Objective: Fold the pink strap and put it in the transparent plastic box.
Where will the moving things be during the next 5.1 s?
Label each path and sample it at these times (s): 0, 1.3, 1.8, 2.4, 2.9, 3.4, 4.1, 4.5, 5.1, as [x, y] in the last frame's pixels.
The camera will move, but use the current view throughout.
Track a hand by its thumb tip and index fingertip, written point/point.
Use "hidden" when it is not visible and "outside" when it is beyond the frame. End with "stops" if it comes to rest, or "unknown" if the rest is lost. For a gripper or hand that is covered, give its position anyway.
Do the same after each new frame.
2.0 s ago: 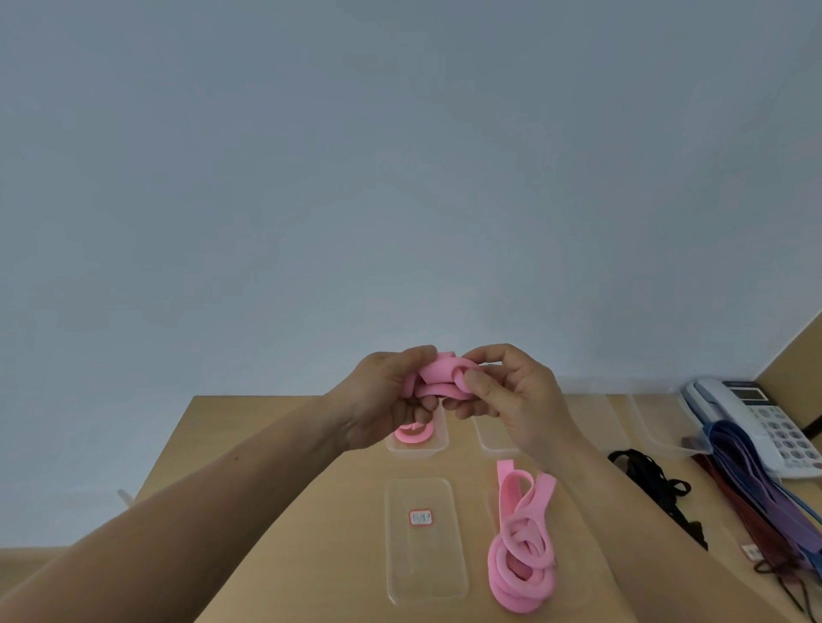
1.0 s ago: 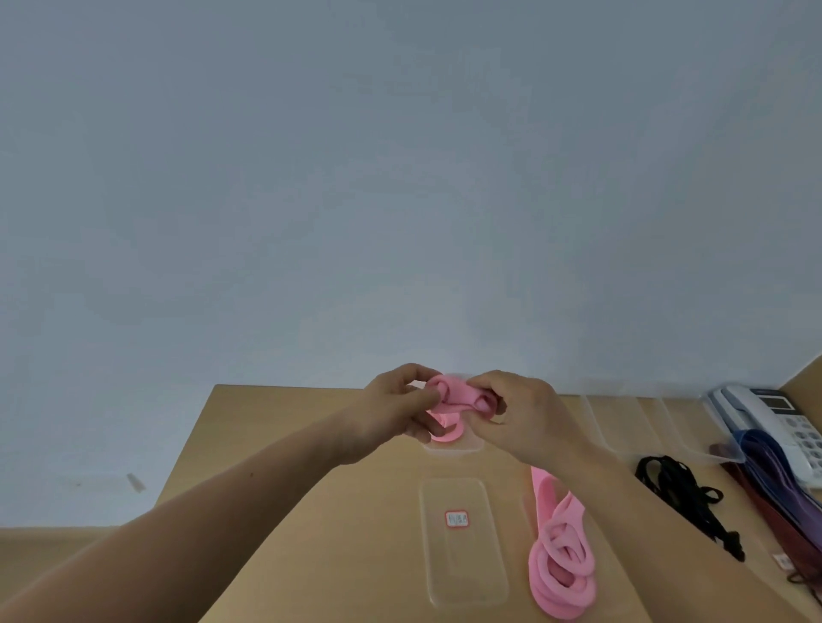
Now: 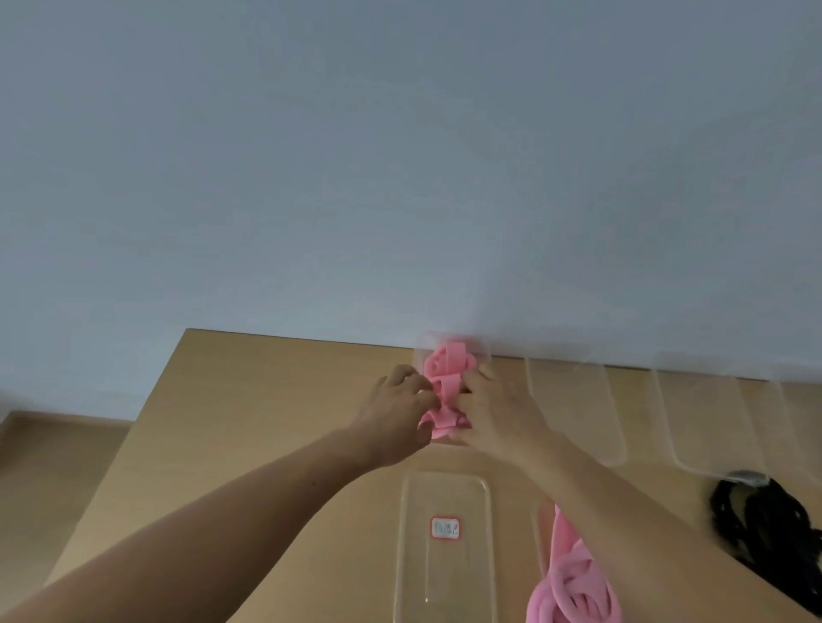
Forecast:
pink strap with ring ends: [444, 414] [450, 420] [457, 425] stops
transparent lid with label: [444, 552] [444, 552] [445, 553] [438, 553] [444, 417] [451, 388] [455, 392] [462, 392] [463, 393]
left hand: [432, 416]/[439, 402] [429, 411]/[444, 387] [378, 498]/[398, 475] [364, 489]/[377, 464] [396, 388]/[391, 399] [405, 371]/[404, 379] [423, 368]/[417, 336] [474, 389]/[453, 342] [475, 390]/[455, 340]
right hand: [446, 444]/[460, 417] [471, 429]/[467, 411] [419, 539]/[479, 509] [438, 525]/[463, 521] [444, 390]/[464, 390] [460, 364]/[471, 363] [479, 355]/[495, 367] [476, 353]/[495, 367] [496, 343]/[497, 355]

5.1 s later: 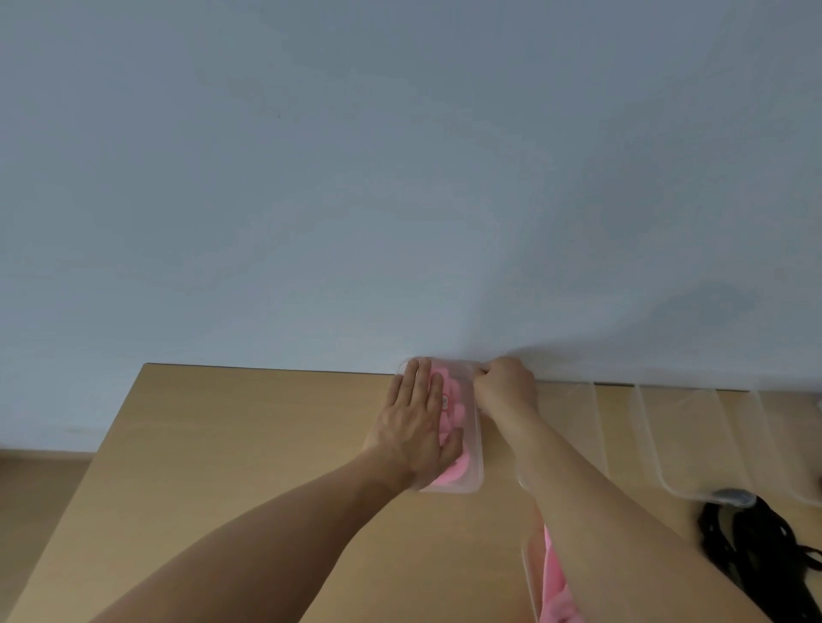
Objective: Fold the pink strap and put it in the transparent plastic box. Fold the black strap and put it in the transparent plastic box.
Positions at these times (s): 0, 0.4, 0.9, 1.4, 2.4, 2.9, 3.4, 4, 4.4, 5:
transparent lid with label: [446, 424] [446, 426] [448, 427] [451, 427] [459, 480] stops
pink strap with ring ends: outside outside outside outside outside [610, 614] outside outside outside outside
left hand: [458, 422]/[435, 367] [459, 423]/[435, 368] [460, 424]/[434, 371] [454, 413]/[434, 367] [511, 534]/[522, 515] [544, 581]/[557, 549] [733, 514]/[721, 525] outside/[788, 510] [751, 503]/[725, 484] [729, 482]/[703, 461]
right hand: [478, 368]/[480, 379] [485, 425]/[482, 441] [486, 477]/[481, 490] [465, 460]/[490, 476] [571, 574]/[573, 575] outside [782, 519]/[789, 521] outside [782, 507]/[778, 534] [742, 478]/[759, 491]

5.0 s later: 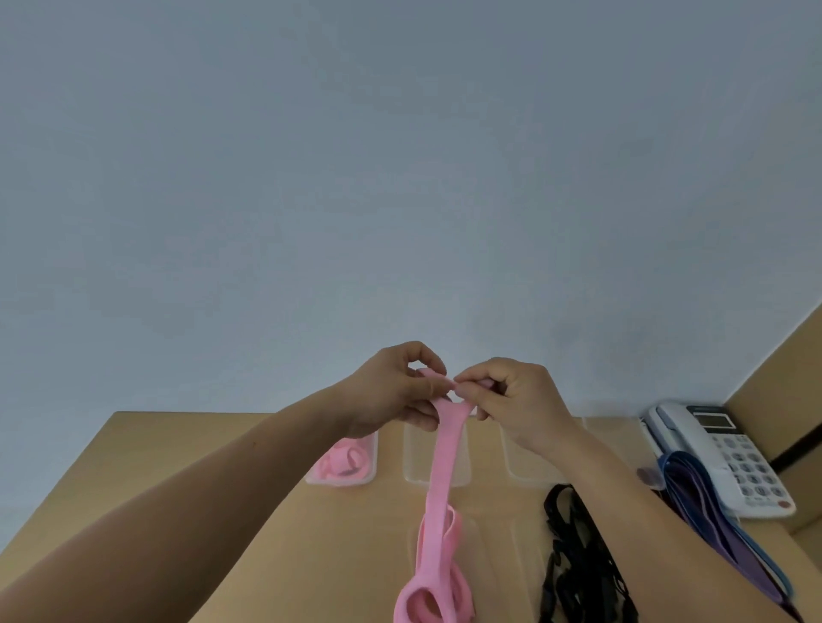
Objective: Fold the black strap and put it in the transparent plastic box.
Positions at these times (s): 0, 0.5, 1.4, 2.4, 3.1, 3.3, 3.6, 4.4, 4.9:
pink strap with ring ends: [443, 469] [448, 462] [455, 433] [455, 439] [458, 422] [454, 438] [450, 435] [449, 419] [457, 419]
left hand: [447, 387]/[441, 381] [447, 393]/[451, 388] [451, 368]/[452, 386] [453, 390]/[449, 381] [457, 390]/[446, 381] [456, 387]/[448, 382] [454, 386]/[449, 375] [456, 380]/[448, 372] [455, 393]/[444, 372]
right hand: [458, 388]/[454, 385] [454, 391]/[456, 383] [455, 383]/[457, 370] [459, 384]/[455, 370] [462, 378]/[462, 371] [454, 385]/[457, 374] [460, 379]/[461, 366] stops

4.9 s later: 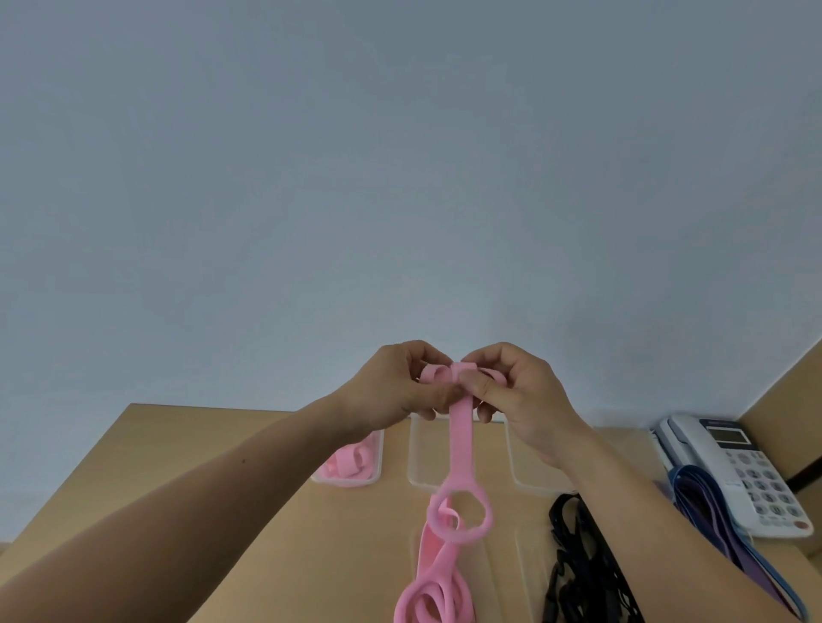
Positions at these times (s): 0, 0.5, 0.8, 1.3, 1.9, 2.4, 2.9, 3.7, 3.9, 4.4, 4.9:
pink strap with ring ends: [461, 421] [456, 412] [461, 421] [463, 420] [467, 410] [463, 405] [462, 395] [458, 390] [459, 389] [440, 392] [424, 427]
left hand: [460, 395]/[450, 375] [457, 383]/[454, 374] [461, 397]/[458, 363] [463, 390]/[456, 381] [464, 404]/[459, 375] [460, 387]/[457, 371] [456, 409]/[457, 393] [447, 402]/[457, 358] [448, 393]/[455, 382] [422, 390]/[421, 386] [415, 419]/[414, 427]
right hand: [461, 375]/[463, 370] [461, 389]/[462, 371] [462, 381]/[467, 380] [459, 403]/[467, 375] [465, 383]/[468, 379] [465, 380]/[460, 372] [461, 395]/[465, 374] [460, 392]/[459, 383] [459, 407]/[463, 374] [425, 421]/[435, 374] [422, 441]/[429, 419]

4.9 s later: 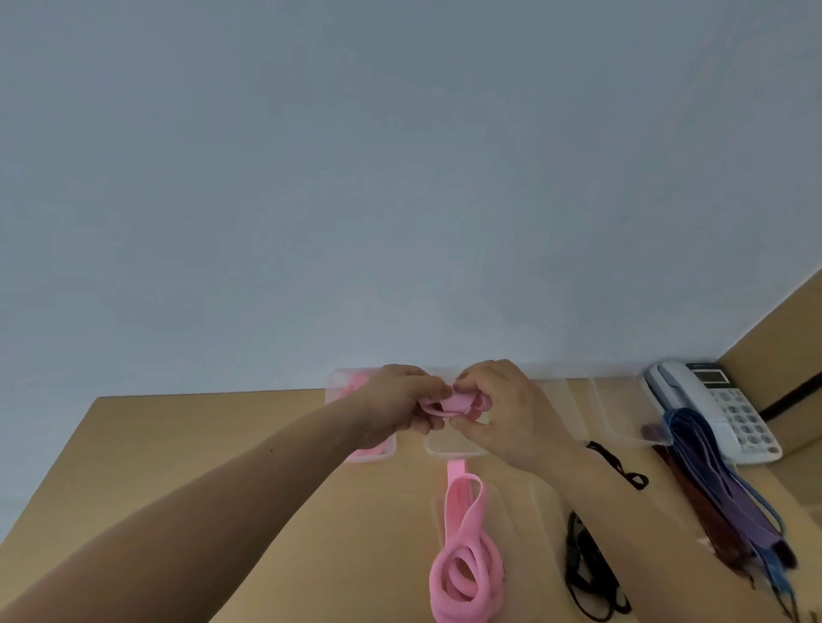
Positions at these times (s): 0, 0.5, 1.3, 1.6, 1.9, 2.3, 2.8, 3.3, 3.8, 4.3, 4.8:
pink strap with ring ends: [456, 403] [467, 396] [439, 399] [446, 399] [448, 396] [450, 396] [458, 390] [454, 406] stops
wide pink strap with ring ends: [467, 532] [467, 532] [467, 532] [467, 532] [467, 532] [467, 532] [467, 532] [467, 532] [467, 543] [477, 515] [531, 516]
left hand: [445, 396]/[443, 403] [430, 389]/[425, 373] [430, 403]/[423, 395] [436, 414]/[434, 405] [439, 409]/[435, 394] [444, 409]/[443, 391] [447, 403]/[448, 382] [432, 497]/[440, 488] [429, 543]/[444, 507] [486, 457]/[491, 449] [545, 397]/[534, 406]
right hand: [454, 417]/[459, 394] [471, 406]/[473, 393] [456, 410]/[458, 397] [459, 415]/[459, 403] [460, 410]/[459, 402] [461, 416]/[455, 398] [476, 399]/[473, 384] [475, 520]/[473, 523] [472, 564]/[489, 551] [523, 465]/[525, 477] [555, 381]/[553, 378]

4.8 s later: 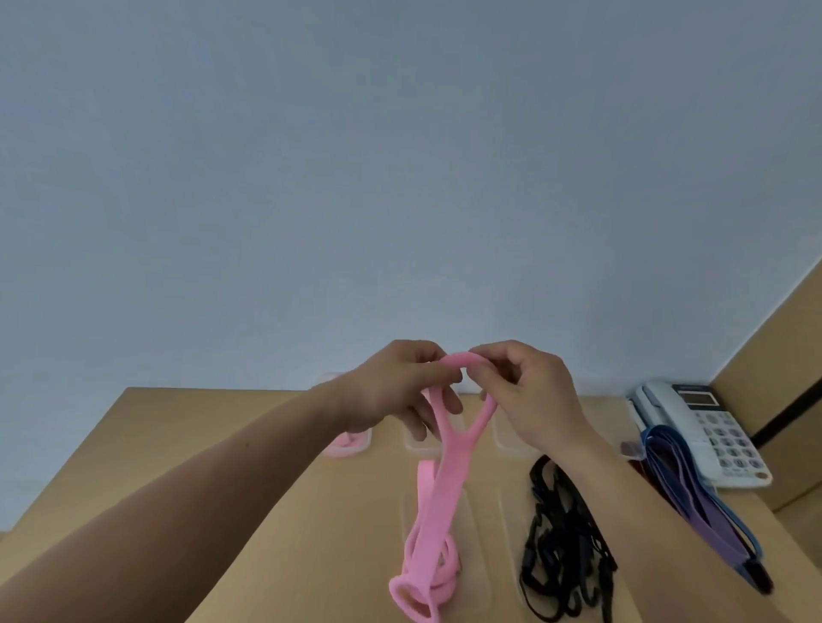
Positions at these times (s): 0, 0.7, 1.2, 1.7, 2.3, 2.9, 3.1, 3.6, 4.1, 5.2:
wide pink strap with ring ends: [448, 482] [443, 459] [454, 454] [438, 438] [453, 434] [448, 437] [460, 426] [446, 426] [455, 425] [454, 412]
left hand: [458, 374]/[455, 386] [451, 383]/[447, 378] [454, 378]/[450, 383] [451, 368]/[445, 367] [444, 383]/[442, 382] [451, 386]/[450, 376] [455, 386]/[453, 368] [453, 399]/[457, 377] [458, 377]/[453, 363] [451, 382]/[460, 364]
right hand: [472, 364]/[464, 358] [463, 374]/[465, 382] [455, 372]/[455, 366] [457, 378]/[461, 365] [459, 372]/[459, 356] [462, 386]/[467, 368] [470, 371]/[468, 364] [471, 382]/[474, 364] [469, 372]/[470, 359] [469, 360]/[462, 368]

